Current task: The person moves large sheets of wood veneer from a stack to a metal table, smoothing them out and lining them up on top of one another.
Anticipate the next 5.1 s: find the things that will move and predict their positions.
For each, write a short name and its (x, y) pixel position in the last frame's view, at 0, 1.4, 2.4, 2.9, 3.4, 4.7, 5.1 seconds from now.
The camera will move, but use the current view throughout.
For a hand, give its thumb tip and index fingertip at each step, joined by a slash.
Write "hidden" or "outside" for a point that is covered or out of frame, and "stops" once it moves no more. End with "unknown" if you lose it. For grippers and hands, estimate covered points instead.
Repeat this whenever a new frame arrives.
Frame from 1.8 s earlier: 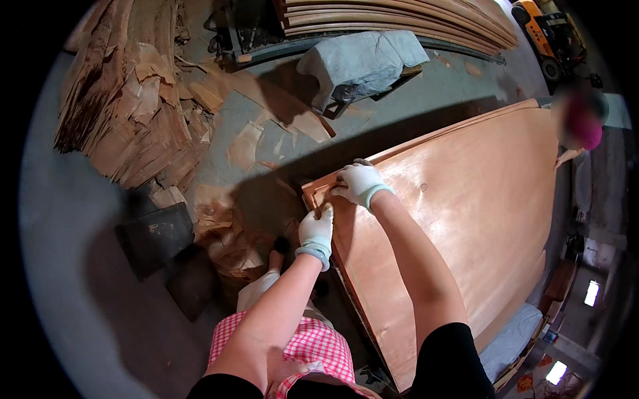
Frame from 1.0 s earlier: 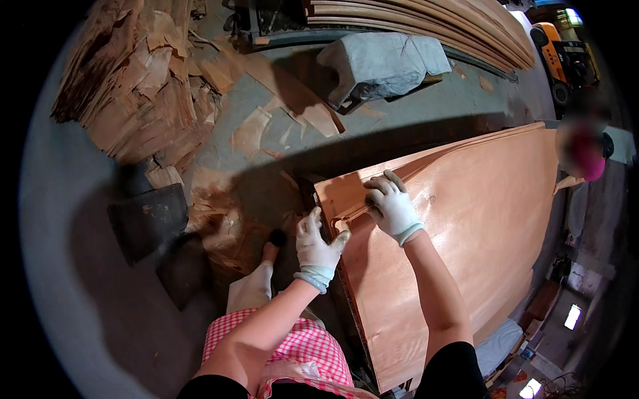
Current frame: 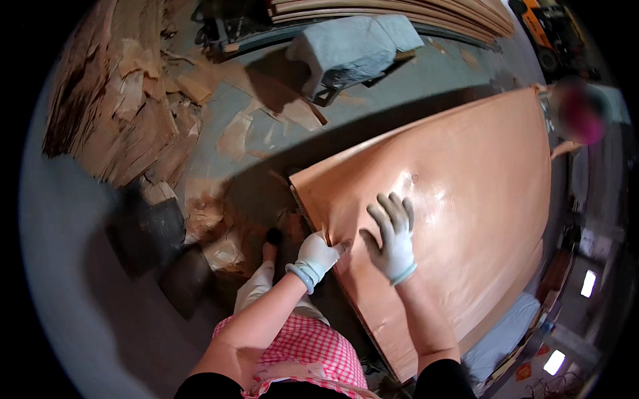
bundle of wood veneer sheets: (459, 209) (447, 225) (464, 208) (463, 206) (464, 208) (476, 232) (478, 297)
left hand: (348, 244)/(334, 238) (314, 219)/(303, 227) (332, 228)/(325, 236) (336, 234)/(328, 239) (333, 242)/(317, 233) (343, 228)/(331, 219) (373, 233)/(368, 206)
right hand: (367, 231)/(371, 207) (381, 336)/(374, 333) (337, 174)/(330, 169) (356, 189)/(346, 186) (342, 186)/(331, 170) (373, 294)/(380, 276) (376, 372)/(382, 364)

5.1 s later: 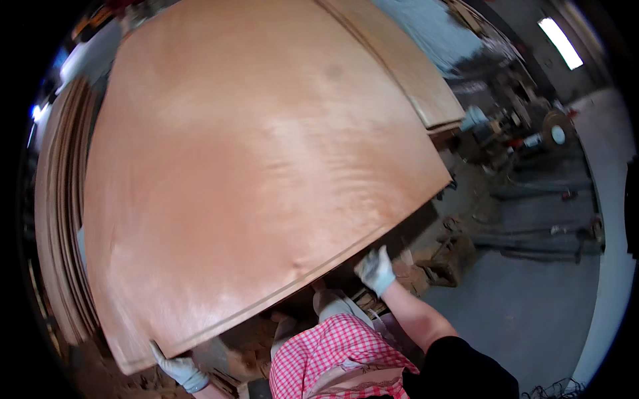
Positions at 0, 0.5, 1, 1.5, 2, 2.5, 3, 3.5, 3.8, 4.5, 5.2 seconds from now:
bundle of wood veneer sheets: (255, 130) (261, 134) (219, 154) (183, 190) (124, 242) (125, 260) (121, 276) (125, 265) (127, 266) (121, 286) (147, 240)
left hand: (157, 344)/(154, 329) (175, 333)/(182, 327) (188, 331)/(194, 326) (202, 319)/(211, 321) (196, 316)/(210, 318) (199, 316)/(212, 318) (191, 323)/(198, 322) (191, 322)/(202, 325) (192, 324)/(204, 326) (196, 334)/(194, 344) (174, 333)/(191, 345)
right hand: (387, 249)/(368, 251) (393, 213)/(379, 213) (388, 206)/(377, 208) (309, 212)/(314, 219) (155, 325)/(151, 330) (168, 332)/(167, 332) (163, 336)/(158, 343) (170, 329)/(171, 327) (174, 327)/(175, 325) (160, 328)/(160, 327) (280, 329)/(271, 323)

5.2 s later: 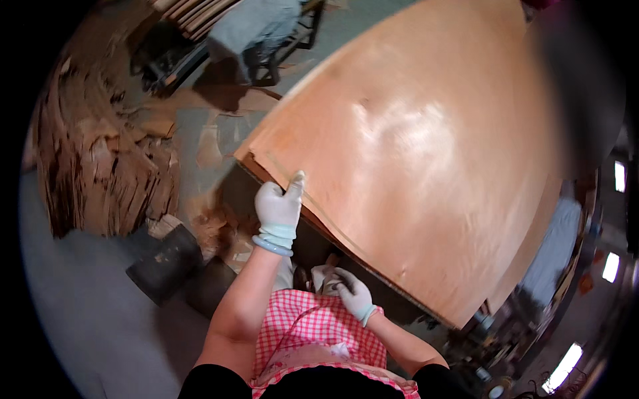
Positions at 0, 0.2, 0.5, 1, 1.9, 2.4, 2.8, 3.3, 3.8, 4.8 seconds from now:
bundle of wood veneer sheets: (439, 145) (443, 162) (433, 145) (431, 143) (435, 134) (424, 104) (415, 99) (450, 118) (527, 156) (473, 204)
left hand: (300, 174)/(288, 199) (312, 190)/(306, 167) (258, 173)/(254, 182) (261, 168)/(261, 176) (251, 179)/(258, 192) (248, 224)/(251, 223) (289, 202)/(254, 177) (283, 179)/(280, 191) (438, 109)/(433, 108) (287, 158)/(289, 161)
right hand: (338, 285)/(335, 270) (392, 288)/(387, 286) (424, 305)/(417, 288) (424, 296)/(416, 290) (416, 258)/(405, 270) (281, 129)/(267, 120) (300, 134)/(293, 134) (333, 226)/(324, 206) (412, 288)/(408, 281) (422, 318)/(416, 312)

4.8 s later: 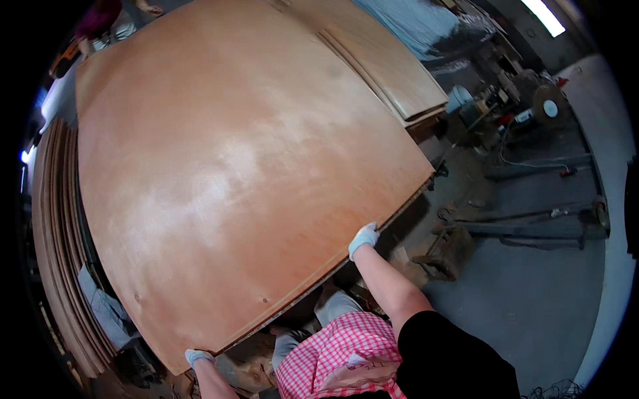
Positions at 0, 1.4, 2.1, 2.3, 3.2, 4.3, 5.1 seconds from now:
bundle of wood veneer sheets: (235, 160) (200, 131) (158, 153) (161, 160) (179, 146) (162, 151) (45, 275)
left hand: (187, 344)/(193, 338) (164, 372)/(166, 362) (163, 368)/(164, 358) (164, 367)/(165, 356) (243, 336)/(228, 328) (238, 310)/(239, 312) (115, 378)/(118, 374)
right hand: (373, 226)/(368, 227) (394, 168)/(394, 165) (312, 286)/(298, 270) (287, 294)/(271, 274) (296, 251)/(299, 226) (327, 222)/(326, 216) (151, 344)/(156, 336)

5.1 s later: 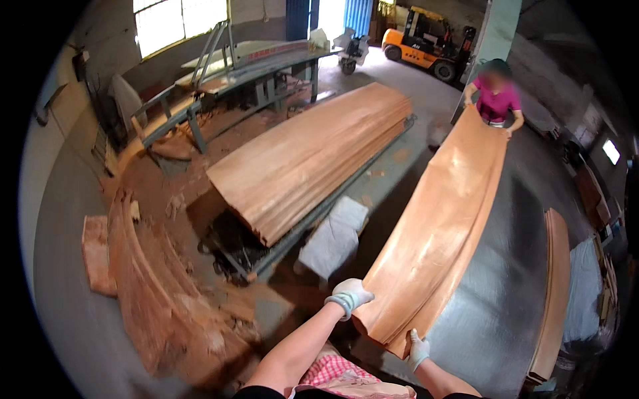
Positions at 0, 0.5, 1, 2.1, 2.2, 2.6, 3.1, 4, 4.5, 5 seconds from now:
bundle of wood veneer sheets: (449, 214) (350, 130) (305, 108) (324, 139) stops
left hand: (372, 297)/(363, 294) (273, 181)/(265, 180) (227, 146)/(222, 146) (237, 218)/(231, 221) (236, 232)/(229, 238) (243, 252)/(240, 257) (249, 183)/(251, 182) (172, 21)/(195, 4) (190, 38)/(215, 17) (211, 52)/(241, 26)
right hand: (413, 331)/(414, 332) (321, 231)/(320, 237) (263, 190)/(262, 196) (264, 231)/(266, 234) (275, 240)/(277, 242) (312, 295)/(309, 297) (415, 276)/(416, 271) (315, 25)/outside (292, 41)/(308, 12) unknown

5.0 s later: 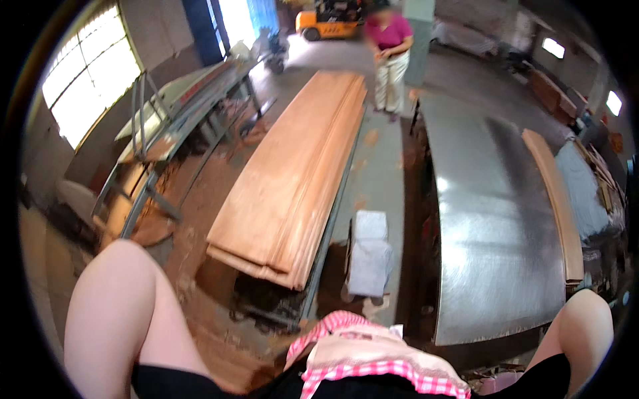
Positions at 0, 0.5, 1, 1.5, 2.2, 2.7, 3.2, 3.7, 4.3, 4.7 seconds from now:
bundle of wood veneer sheets: (559, 199) (559, 199) (559, 199) (559, 199) (559, 199) (559, 199) (559, 199) (559, 199) (570, 241) (569, 241)
left hand: (296, 247)/(309, 153) (366, 250)/(386, 170) (515, 315)/(552, 263) unknown

